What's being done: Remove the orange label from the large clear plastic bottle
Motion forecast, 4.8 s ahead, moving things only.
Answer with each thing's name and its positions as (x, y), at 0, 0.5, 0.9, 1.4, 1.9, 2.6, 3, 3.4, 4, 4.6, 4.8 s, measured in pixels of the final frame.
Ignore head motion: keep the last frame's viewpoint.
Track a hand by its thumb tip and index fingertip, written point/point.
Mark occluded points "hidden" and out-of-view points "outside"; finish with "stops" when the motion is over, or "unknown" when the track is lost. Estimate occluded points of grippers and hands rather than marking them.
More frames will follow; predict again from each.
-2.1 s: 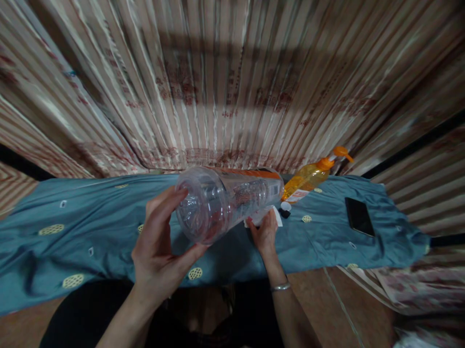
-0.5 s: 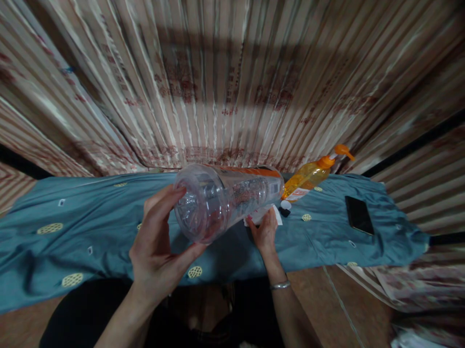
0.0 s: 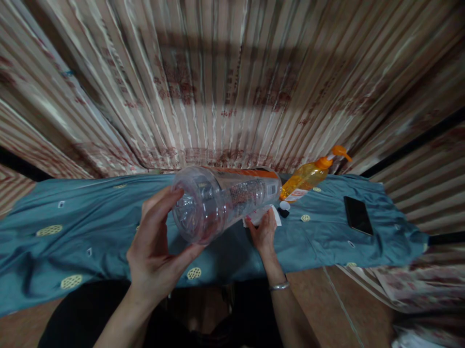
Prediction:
left hand: (213, 242)/(177, 195) (211, 240)/(178, 195) (210, 238)/(178, 195) (209, 237)/(178, 195) (208, 232)/(175, 193) (213, 232)/(179, 192) (211, 234)/(177, 194) (211, 232)/(178, 191) (214, 235)/(178, 192) (218, 234)/(150, 189) (219, 234)/(158, 197)

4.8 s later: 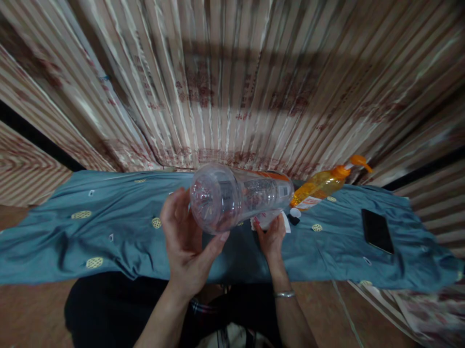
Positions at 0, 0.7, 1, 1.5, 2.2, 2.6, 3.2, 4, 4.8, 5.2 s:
left hand: (232, 232)/(182, 192) (229, 232)/(212, 205) (230, 232)/(213, 205) (232, 231)/(214, 203) (232, 231)/(215, 203) (234, 231)/(216, 202) (236, 230)/(217, 202) stops

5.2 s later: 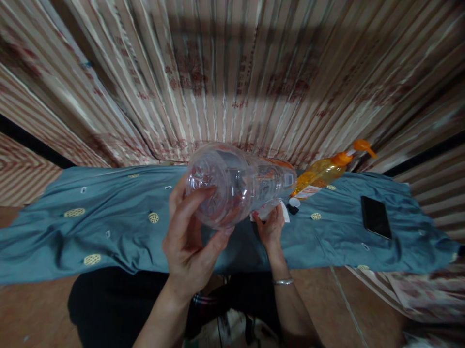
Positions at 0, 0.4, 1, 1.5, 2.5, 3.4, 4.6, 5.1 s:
left hand: (232, 224)/(212, 193) (233, 223)/(209, 189) (235, 223)/(186, 175) (234, 223)/(181, 174) (233, 223)/(209, 195) (232, 221)/(210, 190) stops

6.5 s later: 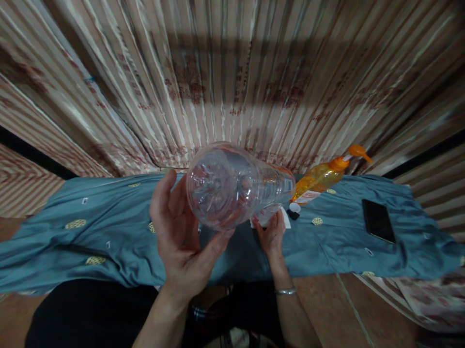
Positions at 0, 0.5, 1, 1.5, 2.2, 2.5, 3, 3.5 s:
large clear plastic bottle with orange label: (235, 187) (238, 184) (237, 181) (238, 181) (237, 180) (237, 179) (238, 177) (240, 175)
left hand: (244, 237)/(173, 175) (248, 235)/(177, 169) (245, 231)/(176, 168) (249, 231)/(180, 167) (252, 236)/(180, 167) (251, 234)/(180, 165) (254, 237)/(184, 166) (253, 245)/(175, 166)

